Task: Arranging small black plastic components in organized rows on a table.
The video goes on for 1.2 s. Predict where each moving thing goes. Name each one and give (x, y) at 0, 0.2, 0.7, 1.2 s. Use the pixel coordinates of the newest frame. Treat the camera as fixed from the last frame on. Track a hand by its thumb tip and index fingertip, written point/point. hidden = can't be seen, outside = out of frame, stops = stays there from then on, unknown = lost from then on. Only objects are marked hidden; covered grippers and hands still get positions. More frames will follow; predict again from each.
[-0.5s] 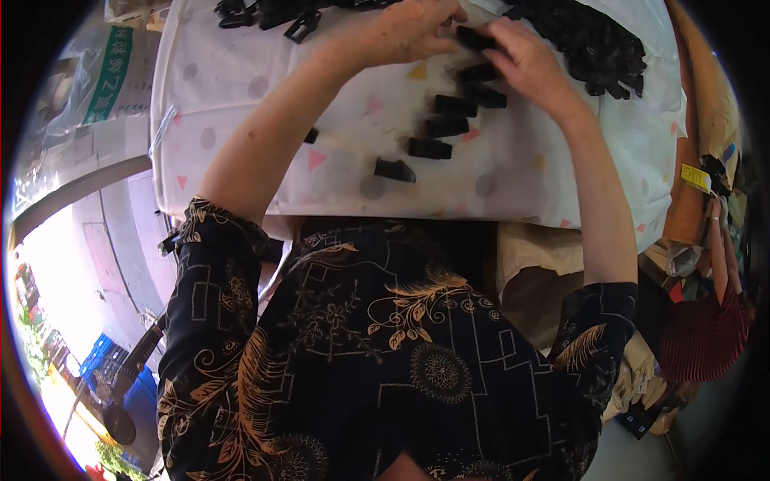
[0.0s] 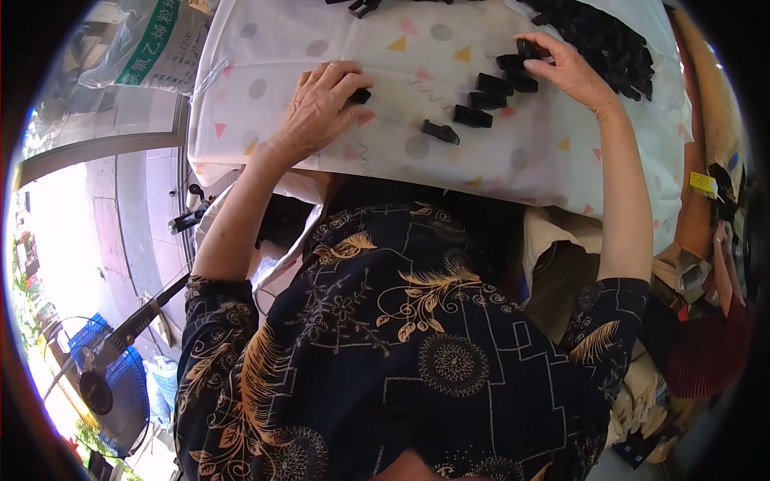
small black plastic component: (533, 49) (534, 70) hidden hidden
small black plastic component: (493, 84) (493, 84) (500, 67) hidden
small black plastic component: (487, 100) (487, 100) (498, 87) hidden
small black plastic component: (473, 117) (473, 117) (479, 94) hidden
small black plastic component: (440, 132) (440, 132) (464, 107) hidden
left hand: (366, 107)/(365, 77) (394, 89)/(389, 72) (466, 118)/(469, 71) (463, 111)/(466, 76)
right hand: (530, 60)/(517, 37) (521, 93)/(506, 36) (492, 99)/(476, 64) (491, 94)/(489, 69)

